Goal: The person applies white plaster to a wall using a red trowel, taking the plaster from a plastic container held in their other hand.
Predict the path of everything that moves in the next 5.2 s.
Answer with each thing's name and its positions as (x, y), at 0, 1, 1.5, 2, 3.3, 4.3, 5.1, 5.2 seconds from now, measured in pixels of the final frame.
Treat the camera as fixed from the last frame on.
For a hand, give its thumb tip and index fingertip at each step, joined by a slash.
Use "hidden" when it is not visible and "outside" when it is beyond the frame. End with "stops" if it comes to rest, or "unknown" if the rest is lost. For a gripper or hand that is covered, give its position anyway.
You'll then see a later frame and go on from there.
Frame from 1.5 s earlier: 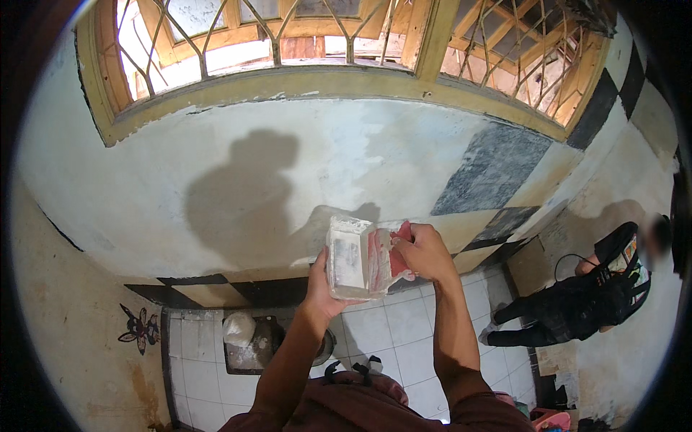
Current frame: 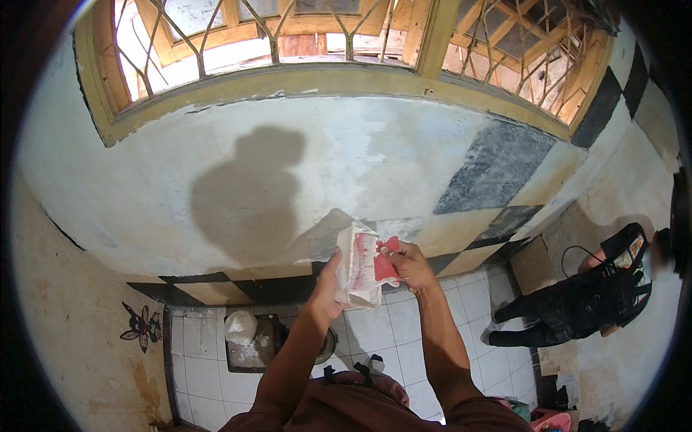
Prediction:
clear plastic plaster container: (357, 266) (351, 260) (328, 272) (320, 273) (311, 275) (307, 280) (319, 272) (319, 273)
red trowel: (378, 262) (400, 253) (403, 243) (408, 235) (377, 220) (403, 228) (419, 230) (420, 236)
left hand: (337, 248)/(359, 255) (322, 252)/(344, 240) (301, 266)/(323, 253) (291, 270)/(312, 254) (278, 274)/(302, 258) (279, 279)/(299, 262) (292, 271)/(313, 255) (291, 272)/(312, 255)
right hand: (384, 253)/(378, 253) (414, 253)/(409, 249) (408, 244)/(408, 247) (412, 236)/(412, 235) (382, 217)/(381, 219) (408, 223)/(407, 225) (418, 227)/(418, 230) (418, 234)/(418, 236)

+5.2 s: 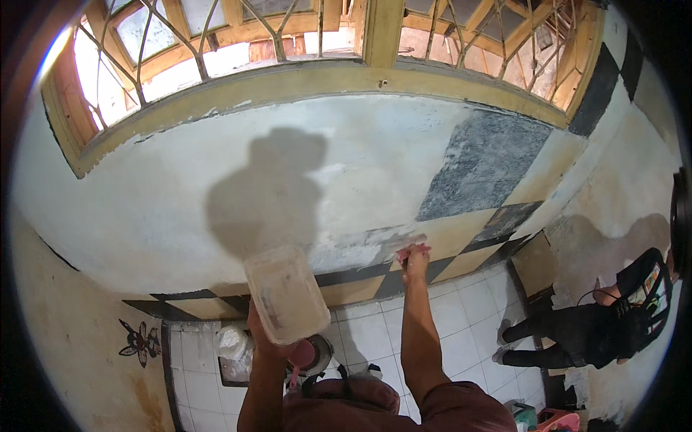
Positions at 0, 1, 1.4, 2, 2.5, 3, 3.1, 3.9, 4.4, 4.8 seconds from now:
clear plastic plaster container: (287, 295) (284, 304) (273, 310) (272, 315) (263, 315) (266, 316) stops
red trowel: (409, 246) (374, 248) (368, 253) (433, 230) (374, 273) (403, 249) (427, 247) (378, 259) (366, 229) (420, 250)
left hand: (256, 294)/(278, 276) (250, 302)/(276, 287) (239, 309)/(263, 295) (247, 313)/(264, 301) (235, 314)/(254, 301) (240, 315)/(256, 303) (239, 317)/(256, 304) (241, 317)/(265, 306) (247, 324)/(263, 309) (239, 317)/(262, 305)
right hand: (407, 243)/(407, 246) (374, 242)/(374, 244) (367, 246)/(367, 249) (426, 244)/(432, 238) (374, 272)/(375, 271) (401, 249)/(404, 253) (414, 251)/(420, 253) (383, 254)/(383, 254) (361, 224)/(369, 223) (410, 254)/(415, 254)

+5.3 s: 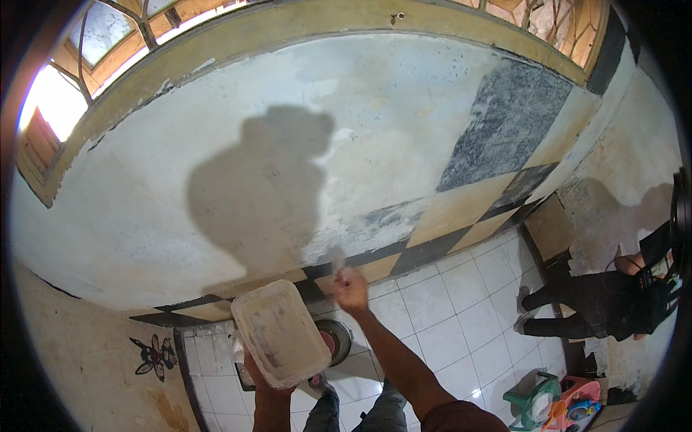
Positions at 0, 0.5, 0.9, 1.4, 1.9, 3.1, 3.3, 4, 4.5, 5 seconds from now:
clear plastic plaster container: (281, 334) (274, 338) (279, 339) (284, 340) (281, 338) (272, 332) (276, 328) (319, 311) (321, 314) (310, 324)
red trowel: (338, 269) (402, 204) (410, 212) (366, 256) (404, 228) (390, 233) (321, 241) (380, 254) (403, 244) (343, 251)
left hand: (245, 341)/(272, 319) (241, 342)/(259, 322) (248, 342)/(269, 323) (252, 342)/(273, 324) (248, 340)/(268, 322) (241, 332)/(264, 317) (271, 342)/(272, 321) (283, 315)/(301, 301) (289, 316)/(303, 301) (278, 327)/(294, 312)
right hand: (332, 281)/(338, 279) (417, 193)/(417, 194) (399, 221)/(405, 217) (373, 253)/(373, 254) (391, 234)/(396, 234) (378, 239)/(382, 240) (316, 255)/(321, 252) (373, 259)/(376, 257) (393, 249)/(398, 251) (344, 266)/(346, 267)

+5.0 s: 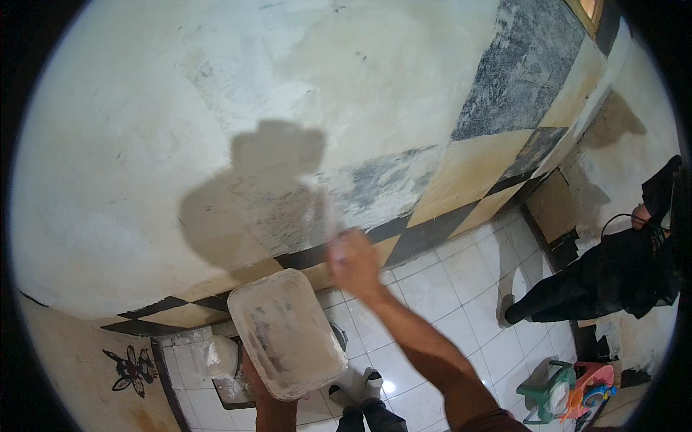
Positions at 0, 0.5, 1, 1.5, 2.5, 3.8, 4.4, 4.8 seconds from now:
clear plastic plaster container: (288, 334) (293, 332) (287, 329) (304, 312) (338, 303) (341, 295) (328, 297) (329, 300)
red trowel: (330, 226) (312, 233) (338, 220) (352, 283) (367, 296) (386, 271) (399, 238) (406, 207)
left hand: (242, 339)/(264, 317) (259, 342)/(279, 317) (250, 334)/(270, 316) (277, 313)/(291, 289) (303, 300)/(333, 283) (302, 300)/(324, 279) (303, 307)/(315, 280) (295, 306)/(313, 283)
right hand: (332, 248)/(335, 248) (313, 257)/(314, 248) (325, 241)/(331, 238) (376, 279)/(378, 263) (377, 287)/(378, 282) (402, 264)/(392, 255) (410, 242)/(408, 239) (417, 202)/(412, 202)

